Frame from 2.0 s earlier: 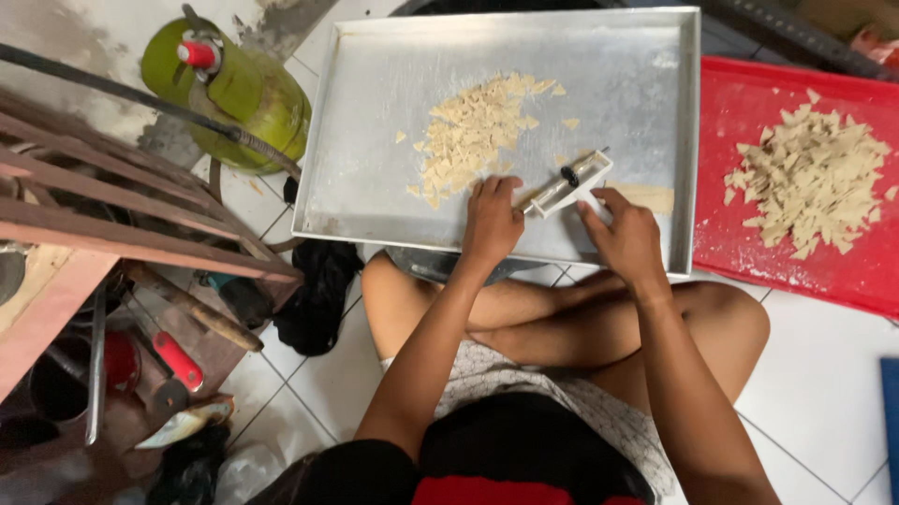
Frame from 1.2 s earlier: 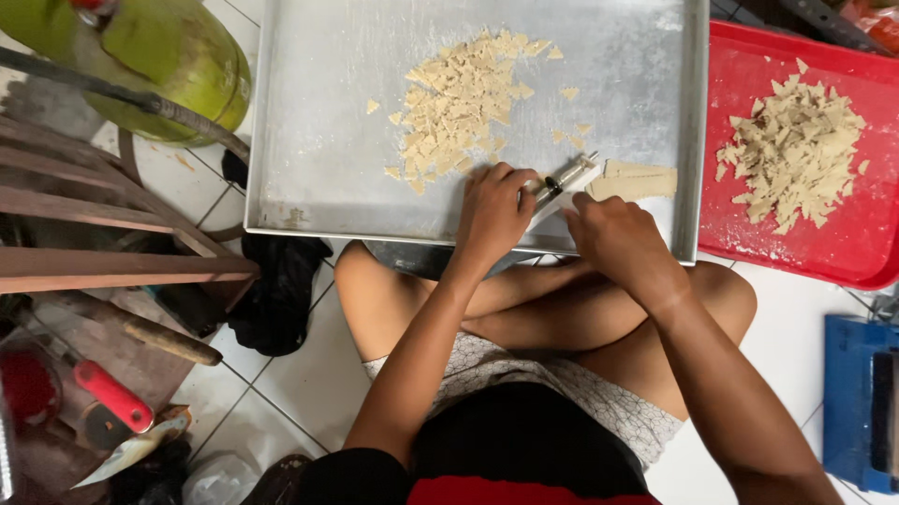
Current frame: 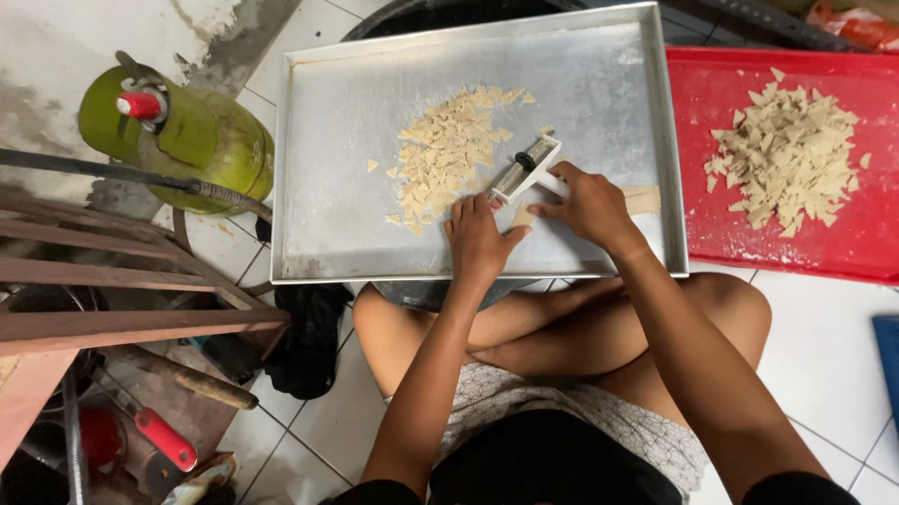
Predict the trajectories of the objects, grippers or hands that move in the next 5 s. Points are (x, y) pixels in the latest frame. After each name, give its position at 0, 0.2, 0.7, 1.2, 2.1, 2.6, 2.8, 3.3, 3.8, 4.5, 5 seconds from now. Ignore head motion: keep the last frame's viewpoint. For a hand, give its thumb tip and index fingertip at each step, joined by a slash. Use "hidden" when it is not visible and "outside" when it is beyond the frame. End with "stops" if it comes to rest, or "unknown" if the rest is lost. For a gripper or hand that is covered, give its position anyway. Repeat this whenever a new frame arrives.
white rolling dough cutter with black wheel: (531, 168) (531, 170) (532, 163) (554, 141) (543, 219) (522, 198) (512, 191) (544, 152) (562, 211) (554, 226) (530, 206)
left hand: (525, 232)/(494, 211) (526, 233)/(493, 213) (524, 235)/(489, 204) (522, 228)/(492, 201) (512, 225)/(513, 207) (487, 203)/(495, 194) (477, 208)/(482, 192) (511, 226)/(489, 197) (517, 224)/(510, 193) (510, 224)/(522, 207) (497, 219)/(496, 194)
right hand: (539, 211)/(550, 179) (538, 210)/(547, 182) (520, 218)/(536, 194) (550, 174)/(564, 176) (556, 240)/(562, 229) (532, 215)/(542, 210) (524, 201)/(527, 192) (548, 179)/(561, 165) (579, 228)/(580, 216) (567, 244)/(573, 234) (539, 222)/(550, 217)

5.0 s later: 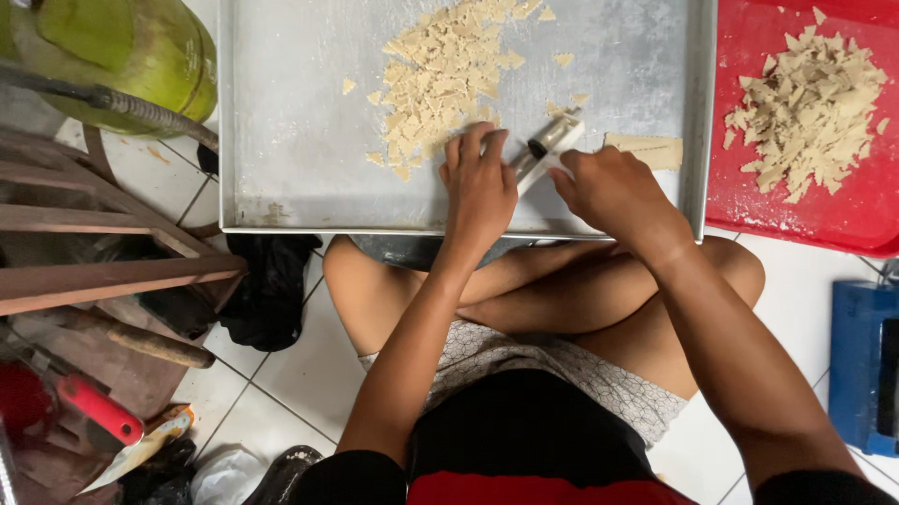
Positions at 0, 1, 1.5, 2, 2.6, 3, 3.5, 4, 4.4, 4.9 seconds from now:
white rolling dough cutter with black wheel: (544, 154) (538, 110) (537, 111) (546, 112) (593, 81) (599, 153) (587, 172) (570, 177) (551, 164) (535, 140)
short dough strip: (530, 165) (522, 165) (521, 168) (530, 159) (541, 146) (538, 151) (533, 157) stops
left hand: (504, 168)/(505, 136) (535, 180)/(511, 161) (531, 182)/(527, 158) (526, 167)/(523, 156) (521, 160)/(527, 124) (532, 181)/(543, 149) (529, 163)/(530, 140) (524, 175)/(530, 152) (517, 162)/(527, 152) (491, 157)/(496, 133)
right hand: (555, 176)/(564, 169) (543, 158)/(553, 132) (540, 171)/(550, 140) (542, 170)/(554, 144) (586, 116)/(598, 117) (613, 178)/(619, 161) (609, 195)/(609, 179) (588, 199)/(594, 188) (565, 185)/(576, 178) (558, 154)/(557, 149)

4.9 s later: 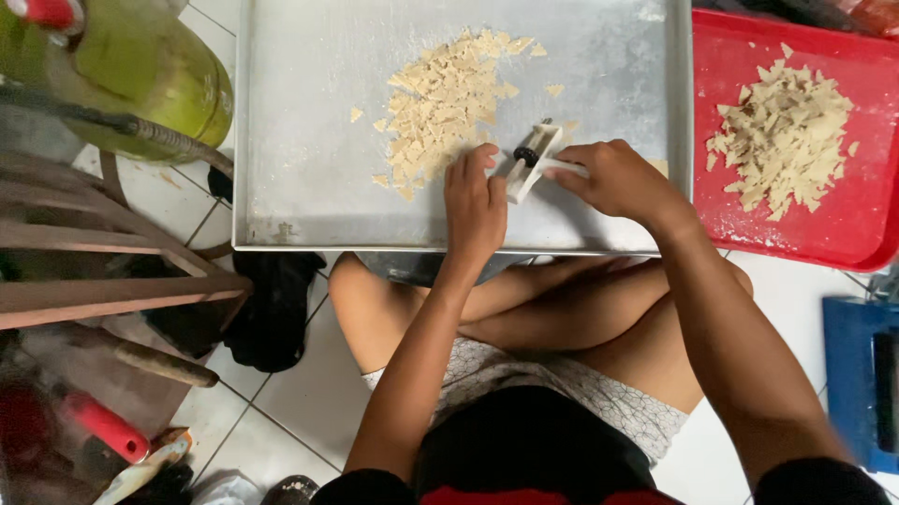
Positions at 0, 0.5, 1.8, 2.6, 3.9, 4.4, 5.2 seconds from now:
white rolling dough cutter with black wheel: (532, 161) (549, 110) (548, 187) (547, 113) (700, 140) (687, 143) (700, 140)
left hand: (492, 176)/(497, 154) (526, 198)/(526, 176) (517, 180)/(520, 179) (500, 182)/(490, 163) (593, 165)/(617, 131) (509, 154)/(511, 105) (616, 192)/(628, 174)
right hand: (554, 173)/(553, 169) (538, 169)/(560, 133) (561, 210)/(567, 198) (561, 149)/(571, 132) (689, 176)/(691, 170) (679, 177)/(682, 170) (689, 174)/(690, 171)

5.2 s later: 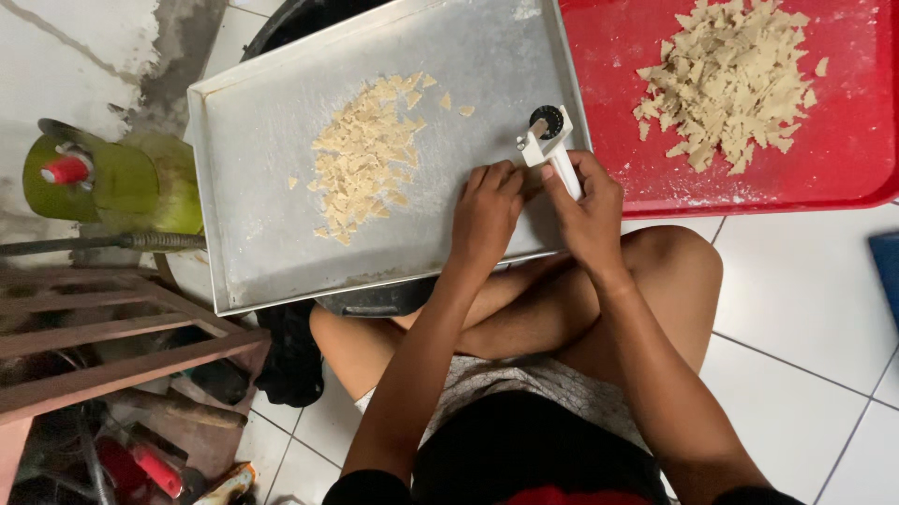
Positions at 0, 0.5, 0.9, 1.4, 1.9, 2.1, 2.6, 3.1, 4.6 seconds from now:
white rolling dough cutter with black wheel: (546, 136) (544, 137) (547, 138) (546, 137) (542, 139) (552, 133) (562, 130) (544, 135) (596, 118)
long dough strip: (531, 184) (523, 183) (517, 185) (509, 188) (505, 189) (505, 179) (506, 152) (516, 182) (510, 190)
wide scored dough strip: (511, 176) (511, 176) (511, 176) (511, 176) (511, 176) (516, 175) (527, 173) (537, 171) (558, 163)
left hand: (516, 196)/(521, 177) (501, 193)/(509, 179) (518, 184)/(526, 167) (502, 177)/(505, 167) (436, 174)/(423, 132) (526, 202)/(535, 159) (496, 159)/(500, 151) (513, 177)/(516, 158) (508, 212)/(505, 206)
right hand: (547, 171)/(549, 167) (546, 170)/(547, 169) (549, 171)/(552, 169) (547, 171)/(549, 169) (544, 171)/(548, 170) (552, 166)/(553, 164) (562, 165)/(562, 168) (508, 182)/(542, 165) (526, 167)/(563, 163)

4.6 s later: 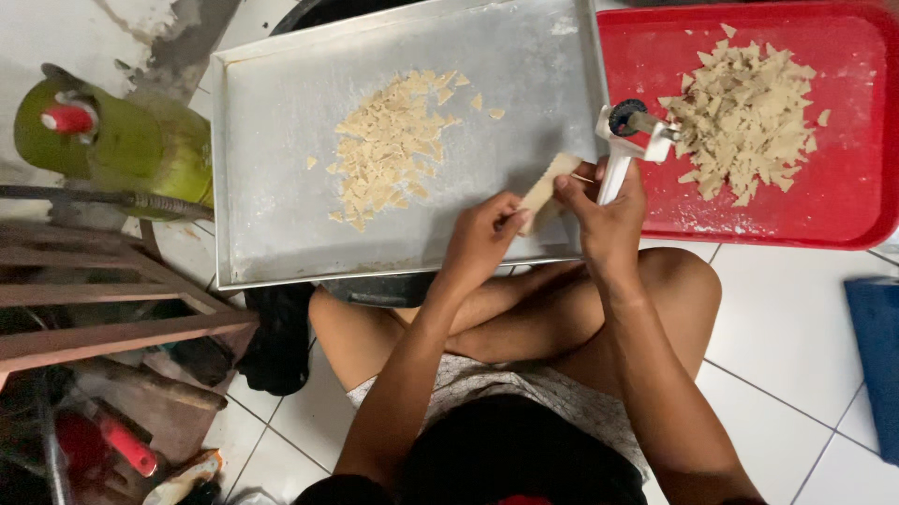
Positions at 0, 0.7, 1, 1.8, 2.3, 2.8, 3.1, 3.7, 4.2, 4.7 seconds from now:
white rolling dough cutter with black wheel: (632, 133) (528, 189) (509, 206) (488, 189) (470, 141) (507, 182) (503, 206) (456, 175) (488, 135) (498, 211)
long dough strip: (545, 192) (471, 188) (471, 198) (455, 205) (443, 209) (461, 186) (465, 194) (455, 199) (447, 203) (455, 206)
left hand: (533, 215)/(529, 210) (473, 204)/(470, 180) (465, 207)/(481, 186) (449, 193)/(458, 176) (435, 219)/(422, 198) (463, 210)/(465, 180) (463, 212)/(473, 189) (418, 188)/(425, 167) (454, 218)/(438, 188) (452, 224)/(465, 203)
right hand: (558, 173)/(595, 173) (538, 211)/(550, 196) (527, 224)/(537, 223) (493, 205)/(516, 210) (477, 183)/(491, 155) (524, 204)/(532, 191) (518, 224)/(526, 212) (471, 193)/(477, 183) (501, 161)/(507, 145) (512, 232)/(520, 218)

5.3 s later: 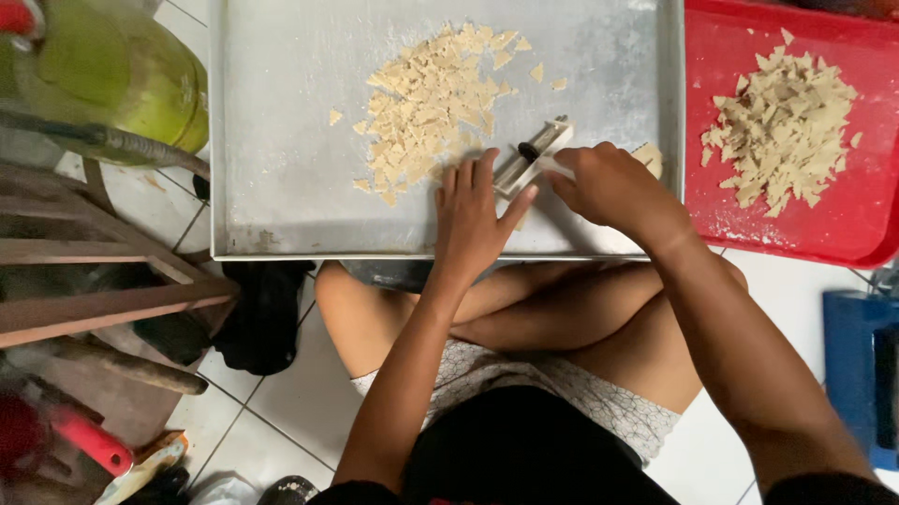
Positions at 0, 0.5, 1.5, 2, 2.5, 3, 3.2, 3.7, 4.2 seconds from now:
white rolling dough cutter with black wheel: (535, 159) (558, 135) (535, 181) (532, 126) (563, 210) (546, 192) (532, 174) (525, 131) (567, 200)
long dough strip: (521, 215) (515, 186) (513, 188) (511, 190) (520, 190) stops
left hand: (529, 189)/(495, 151) (505, 204)/(494, 158) (489, 201)/(502, 172) (496, 204)/(483, 158) (501, 201)/(515, 181) (504, 207)/(517, 185) (497, 193)/(504, 170) (511, 205)/(470, 149) (513, 210)/(520, 183)
right hand: (557, 178)/(556, 168) (576, 160)/(579, 142) (553, 203)/(557, 193) (545, 159)/(556, 138) (583, 236)/(584, 219) (560, 216)/(570, 208) (545, 200)/(554, 190) (545, 163)/(552, 140) (596, 223)/(587, 208)

